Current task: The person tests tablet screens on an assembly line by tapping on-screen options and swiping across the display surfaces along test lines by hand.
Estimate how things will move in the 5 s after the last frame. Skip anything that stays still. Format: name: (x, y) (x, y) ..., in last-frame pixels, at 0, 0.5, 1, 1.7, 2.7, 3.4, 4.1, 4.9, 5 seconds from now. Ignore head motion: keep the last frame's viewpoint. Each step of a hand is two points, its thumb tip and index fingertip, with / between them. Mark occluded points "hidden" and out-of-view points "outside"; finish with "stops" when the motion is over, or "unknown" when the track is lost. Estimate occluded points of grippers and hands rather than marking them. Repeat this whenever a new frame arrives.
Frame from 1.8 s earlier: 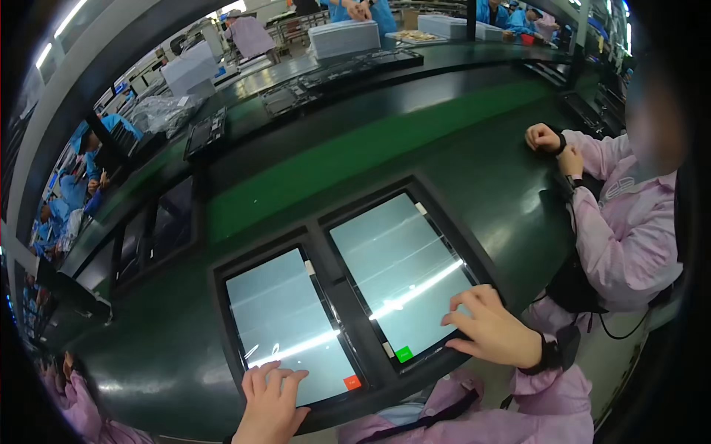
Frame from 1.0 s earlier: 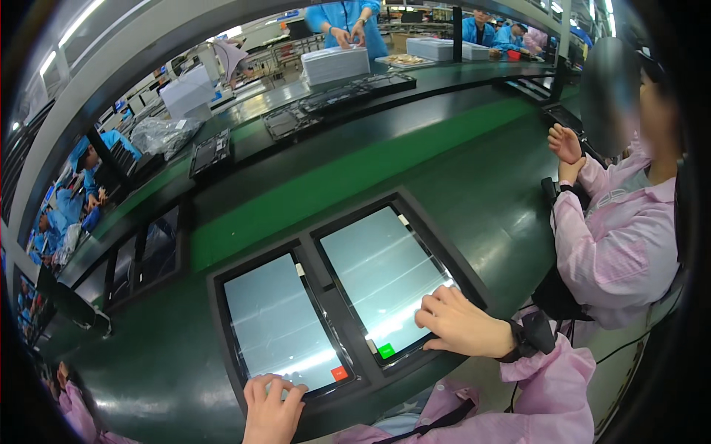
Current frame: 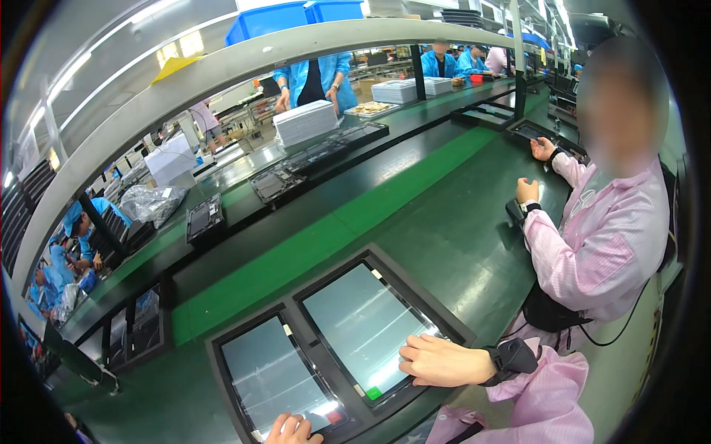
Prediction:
left hand: outside/(314, 440) outside/(310, 438) outside/(303, 437) outside/(298, 442) (228, 422)/(223, 420) (248, 427)/(232, 410) outside/(228, 421) outside/(225, 418) outside/(226, 419)
right hand: (417, 382)/(412, 370) (420, 378)/(422, 373) (363, 375)/(354, 370) (361, 354)/(350, 352) (373, 344)/(358, 344) (421, 369)/(406, 363) (407, 391)/(392, 387) (411, 395)/(392, 391) (409, 398)/(390, 394)

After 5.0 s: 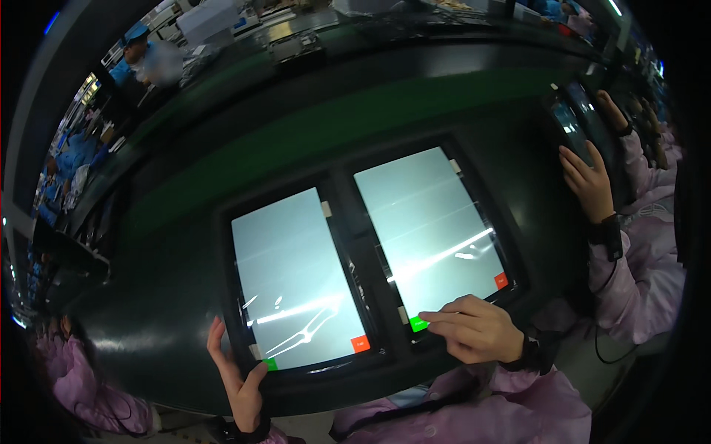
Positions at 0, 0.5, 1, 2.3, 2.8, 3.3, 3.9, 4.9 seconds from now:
left hand: (267, 371)/(221, 321) (313, 390)/(300, 378) (450, 389)/(457, 383) (474, 420)/(496, 399) (472, 428)/(500, 401) (472, 429)/(503, 401) (468, 424)/(498, 397) (468, 421)/(496, 394)
right hand: (449, 335)/(433, 326) (453, 317)/(449, 309) outside (581, 184)/(561, 167) (591, 191)/(569, 165) (590, 194)/(569, 166) (598, 195)/(571, 172) (588, 195)/(568, 176)

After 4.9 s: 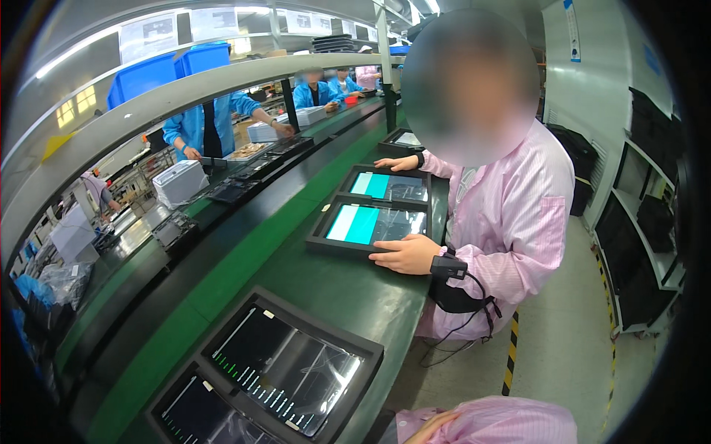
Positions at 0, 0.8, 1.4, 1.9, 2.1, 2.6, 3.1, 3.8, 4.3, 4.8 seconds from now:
left hand: outside/(456, 416) outside/(465, 418) outside/(430, 437) outside/(174, 441) outside outside/(175, 443) stops
right hand: (402, 240)/(376, 243) (408, 236)/(382, 243) outside (275, 356)/(256, 349) (284, 364)/(266, 357) (280, 351)/(263, 347) (301, 316)/(303, 298) stops

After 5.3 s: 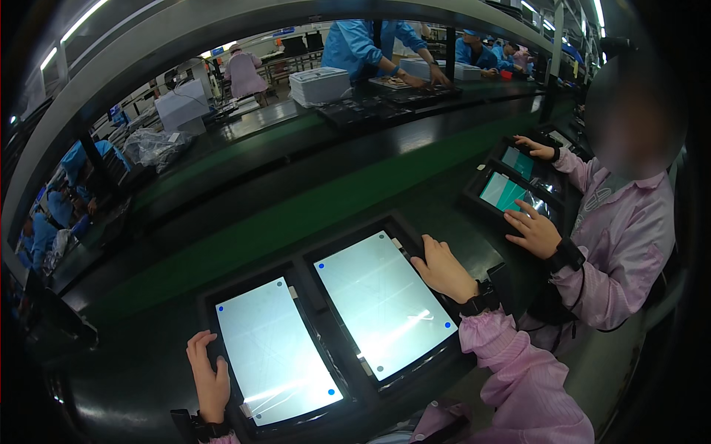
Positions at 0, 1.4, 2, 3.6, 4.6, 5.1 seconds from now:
left hand: (220, 364)/(214, 340) (221, 361)/(217, 338) (220, 359)/(212, 335) (247, 362)/(251, 340) (316, 422)/(324, 393) (319, 422)/(327, 402)
right hand: (414, 261)/(424, 239) (416, 260)/(428, 239) (415, 253)/(424, 229) (391, 297)/(370, 289) (474, 338)/(449, 322) (477, 337)/(453, 321)

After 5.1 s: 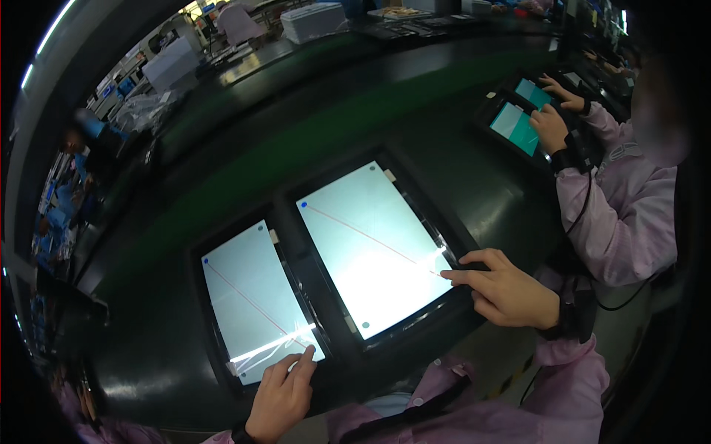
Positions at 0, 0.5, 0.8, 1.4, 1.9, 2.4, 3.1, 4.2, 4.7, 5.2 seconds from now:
black foam tray with two tablets: (310, 277) (310, 277) (310, 277) (310, 277) (310, 277) (310, 277) (310, 277) (277, 169) (261, 124) (177, 172)
left hand: (305, 381)/(312, 360) (300, 377)/(320, 366) (239, 245)/(243, 221) (244, 271)/(250, 248) (242, 348)/(244, 319) (241, 390)/(240, 362) (244, 398)/(242, 378) (219, 305)/(216, 304) (225, 242)/(219, 225) (226, 240)/(219, 225)
right hand: (482, 295)/(454, 272) (410, 305)/(381, 291) (396, 178)/(382, 167) (401, 201)/(381, 190) (399, 295)/(375, 278) (404, 338)/(373, 313) (401, 340)/(370, 326) (375, 270)/(362, 250) (335, 183)/(335, 162) (318, 215)/(314, 191)

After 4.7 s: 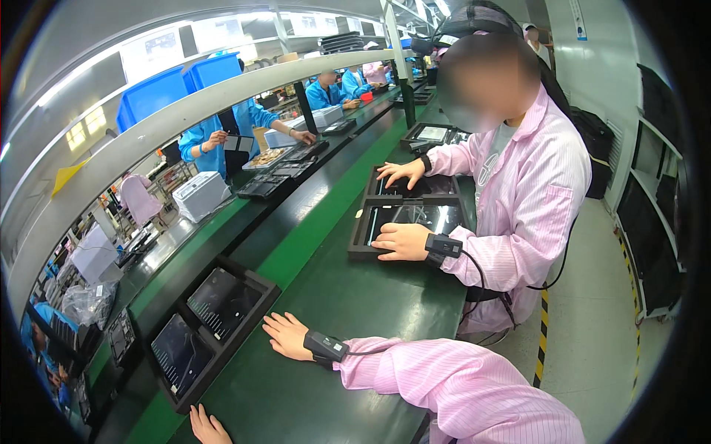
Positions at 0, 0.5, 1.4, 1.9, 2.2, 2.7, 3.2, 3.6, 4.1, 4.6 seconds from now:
black foam tray with two tablets: (200, 330) (147, 404) stops
right hand: (272, 343)/(264, 326) (272, 371)/(260, 355) (285, 434)/(281, 430) (284, 433)/(278, 429) (286, 429)/(283, 426) (286, 432)/(283, 428) (288, 434)/(280, 430) (297, 432)/(286, 426) (285, 423)/(275, 421) unknown

